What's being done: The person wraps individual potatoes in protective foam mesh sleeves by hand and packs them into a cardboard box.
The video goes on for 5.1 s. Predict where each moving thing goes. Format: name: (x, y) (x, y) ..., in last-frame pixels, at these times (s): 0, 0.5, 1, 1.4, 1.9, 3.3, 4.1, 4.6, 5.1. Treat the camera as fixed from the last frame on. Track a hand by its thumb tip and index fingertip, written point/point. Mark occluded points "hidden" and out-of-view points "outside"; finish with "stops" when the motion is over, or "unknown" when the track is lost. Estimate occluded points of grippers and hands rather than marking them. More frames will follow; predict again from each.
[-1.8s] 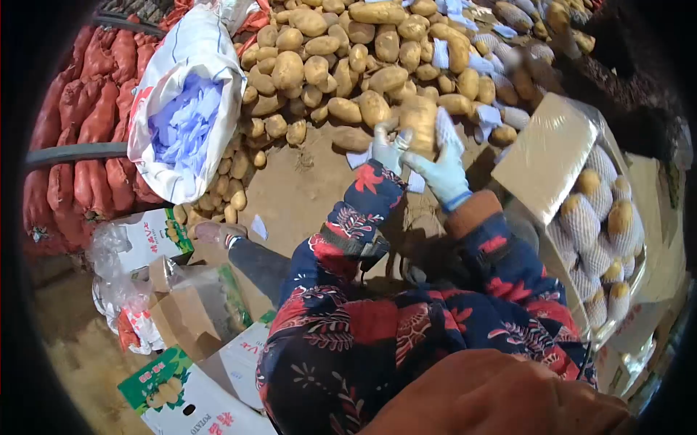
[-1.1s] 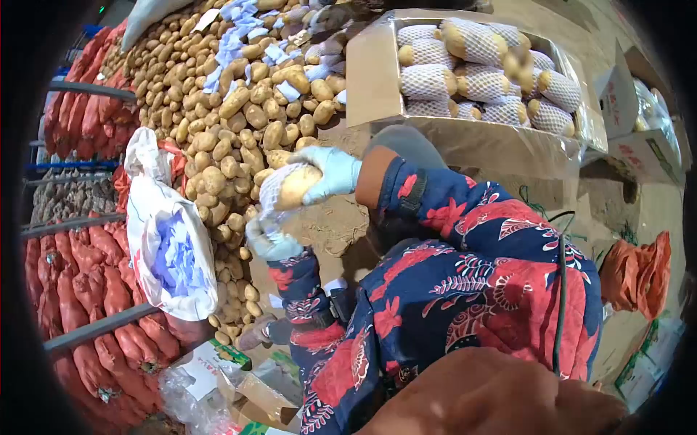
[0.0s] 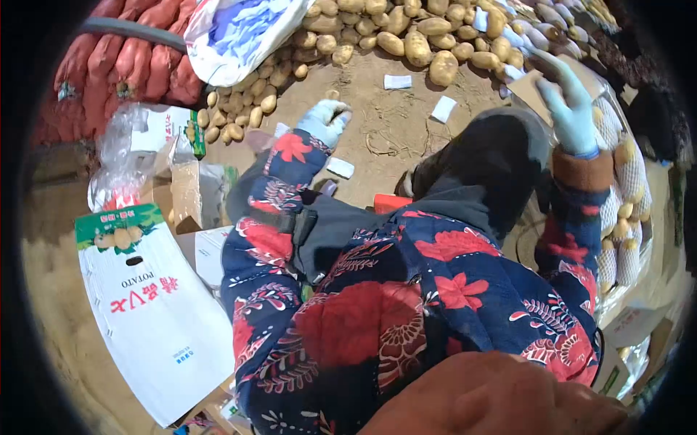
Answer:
foam mesh sleeve: (397, 82) (396, 83) (341, 78) (393, 153) (380, 77) stops
foam mesh sleeve: (340, 167) (340, 167) (340, 167) (384, 162) (363, 88) (341, 71) (394, 16) (414, 13) (473, 9)
long smooth potato: hidden hidden hidden hidden hidden outside (416, 35) (438, 51) (501, 60)
left hand: (346, 111)/(348, 105) (301, 95)/(306, 93) (353, 151)/(352, 145) (388, 184)/(385, 173) (368, 109)/(364, 110) (347, 94)/(347, 89) (381, 35)/(405, 36) (386, 26)/(416, 32) (446, 9)/(464, 13)
right hand: (538, 77)/(534, 53) (395, 75)/(396, 69) (345, 64)/(336, 56) (393, 131)/(393, 130) (406, 6)/(408, 3) outside (431, 60)/(443, 43) (452, 72)/(450, 52) (513, 70)/(505, 52)

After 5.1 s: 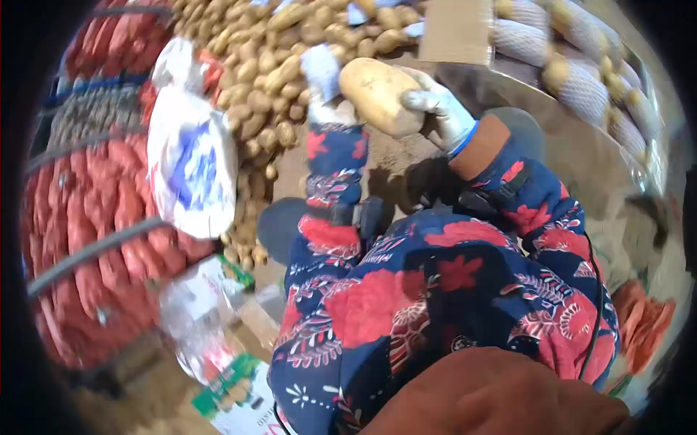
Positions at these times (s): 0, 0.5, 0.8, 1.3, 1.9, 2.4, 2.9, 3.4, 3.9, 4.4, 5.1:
foam mesh sleeve: (320, 70) (379, 53) (382, 56) (273, 121) (264, 175) (274, 158) (303, 137) (320, 146) (528, 73) (647, 74) (647, 127)
long smooth potato: (381, 97) (568, 114) (576, 222) hidden hidden hidden hidden hidden (639, 225) stops
large thick potato: (363, 83) (363, 83) (363, 83) (363, 83) (363, 83) (366, 95) (329, 105) (351, 136) (515, 61) (628, 58) (639, 116)
left hand: (312, 68)/(328, 52) (368, 45)/(376, 41) (379, 47)/(389, 46) (266, 126)/(263, 119) (259, 178)/(252, 175) (272, 158)/(267, 155) (302, 138)/(291, 133) (299, 145)/(299, 134) (384, 146)/(388, 147) (394, 139)/(396, 143) (514, 60)/(523, 26)
right hand: (403, 78)/(386, 58) (565, 132)/(562, 115) (578, 229)/(573, 223) (439, 57)/(422, 50) (354, 92)/(365, 67) (351, 83)/(345, 89) (308, 135)/(319, 97) (337, 133)/(325, 128) (547, 83)/(534, 48) unknown

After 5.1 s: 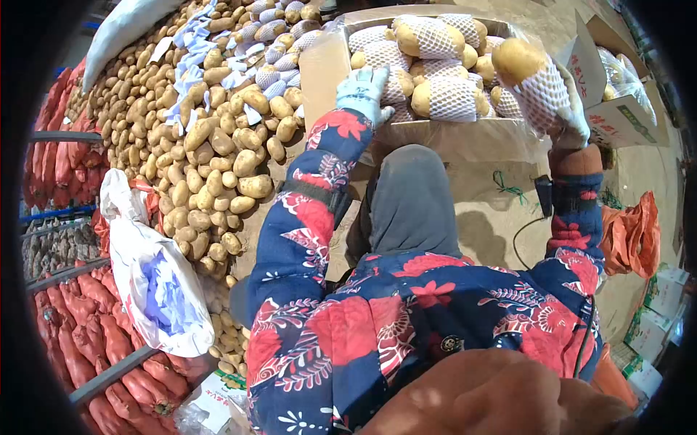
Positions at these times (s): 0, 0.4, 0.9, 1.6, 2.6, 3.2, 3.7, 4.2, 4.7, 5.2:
foam mesh sleeve: (267, 231) (267, 231) (267, 231) (267, 231) (267, 231) (271, 221) (293, 215) (292, 218) (290, 244) (285, 236)
foam mesh sleeve: (541, 96) (526, 95) (407, 64) (467, 84) hidden hidden hidden hidden hidden hidden
large thick potato: (533, 85) (516, 85) (397, 62) (466, 73) hidden hidden hidden hidden hidden hidden
potato in mesh sleeve: (390, 85) (389, 85) (326, 103) (393, 85) hidden (394, 86) stops
left hand: (388, 105)/(385, 65) (387, 103)/(384, 64) (315, 90)/(320, 82) (407, 119)/(383, 81) (327, 223)/(320, 220) (273, 228)/(260, 226) (290, 219)/(293, 220) (265, 224)/(276, 214) (269, 223)/(270, 220) (234, 305)/(231, 313)
right hand: (563, 102)/(541, 55) (551, 102)/(528, 60) (426, 86)/(407, 34) (471, 101)/(470, 44) (319, 102)/(307, 85) (287, 208)/(282, 205) (290, 204)/(283, 200) (282, 215)/(279, 214) (263, 257)/(265, 252) (277, 239)/(280, 234)

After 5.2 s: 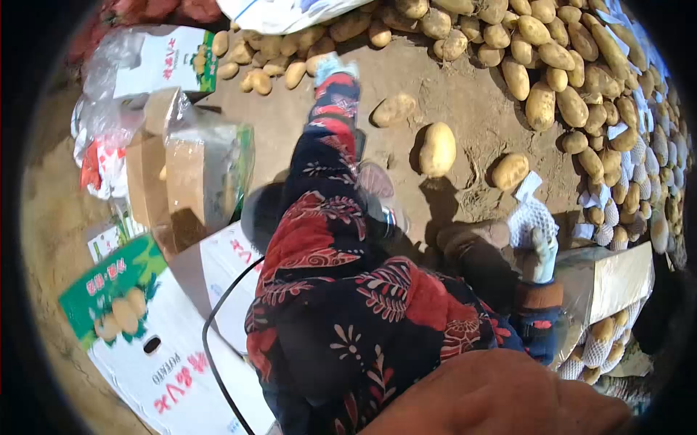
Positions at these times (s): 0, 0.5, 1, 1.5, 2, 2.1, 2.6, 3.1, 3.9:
foam mesh sleeve: (529, 222) (508, 187) (537, 214) (580, 233) (604, 335) (605, 347) (559, 416) hidden hidden
oblong yellow potato: hidden hidden hidden (473, 87) (586, 320) (585, 338) (560, 416) hidden hidden
left hand: (353, 58)/(334, 52) (334, 57)/(315, 55) (339, 52)/(328, 58) (466, 91)/(460, 78) (579, 311)/(580, 294) (600, 315)/(596, 302) (560, 333)/(562, 324) (575, 256)/(574, 241) (463, 148)/(464, 133)
right hand: (536, 228)/(531, 213) (522, 200)/(513, 191) (529, 224)/(527, 206) (549, 228)/(567, 203) (588, 339)/(603, 299) (581, 351)/(603, 313) (552, 410)/(570, 404) (583, 390)/(595, 389) (528, 180)/(533, 186)

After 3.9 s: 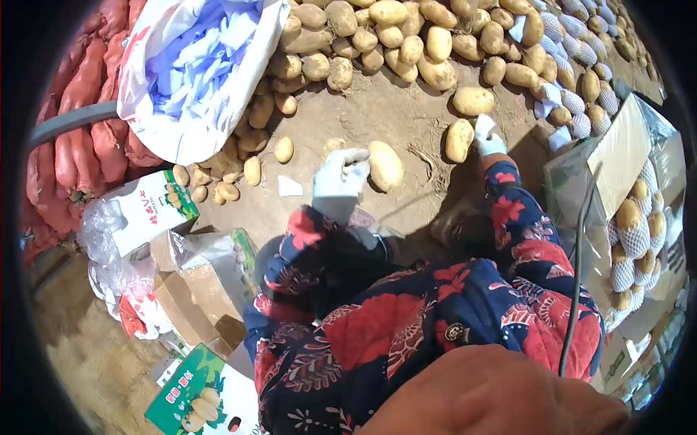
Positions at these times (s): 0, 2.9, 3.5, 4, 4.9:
foam mesh sleeve: (485, 127) (590, 273) (622, 326) (657, 266) (651, 265)
large plump potato: hidden (584, 276) (622, 326) (658, 256) (650, 265)
potato in mesh sleeve: (653, 222) (653, 222) (653, 224) (665, 177) (641, 273)
left hand: (364, 162)/(361, 150) (591, 243)/(603, 233) (638, 271)/(654, 255) (685, 208)/(679, 198) (620, 293)/(647, 281)
right hand: (474, 131)/(484, 133) (602, 310)/(605, 267) (618, 343)/(625, 323) (638, 277)/(656, 276) (636, 292)/(636, 292)

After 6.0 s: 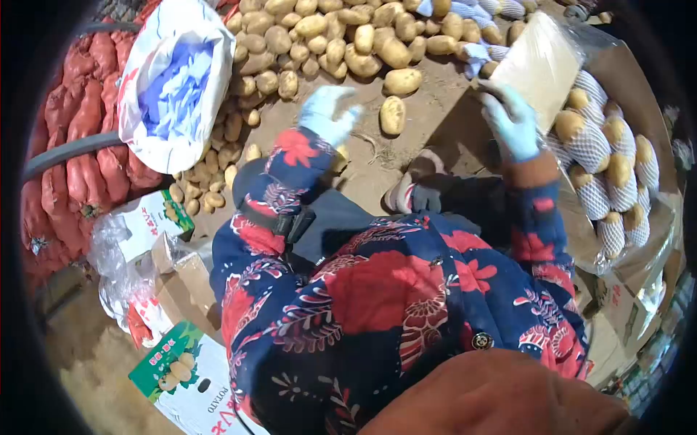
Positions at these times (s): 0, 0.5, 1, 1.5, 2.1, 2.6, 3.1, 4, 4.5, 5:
foam mesh sleeve: (475, 59) (461, 51) (306, 72) (269, 122) (246, 139) (246, 140) (260, 133) (539, 172) (656, 196) (648, 189)
long large potato: hidden hidden hidden hidden hidden (305, 9) (318, 27) (546, 184) (655, 187) (646, 183)
left hand: (356, 105)/(352, 88) (267, 146)/(268, 140) (288, 130)/(269, 119) (273, 142)/(270, 128) (247, 153)/(253, 149) (243, 154)/(254, 149) (257, 137)/(253, 128) (526, 117)/(532, 117) (556, 158)/(550, 159) (527, 54)/(507, 37)
right hand: (486, 96)/(483, 85) (452, 57)/(459, 49) (317, 76)/(312, 74) (296, 42)/(293, 36) (291, 5)/outside (292, 6)/outside (332, 21)/(329, 19) (576, 224)/(571, 171) (640, 216)/(650, 199) (641, 244)/(650, 236)

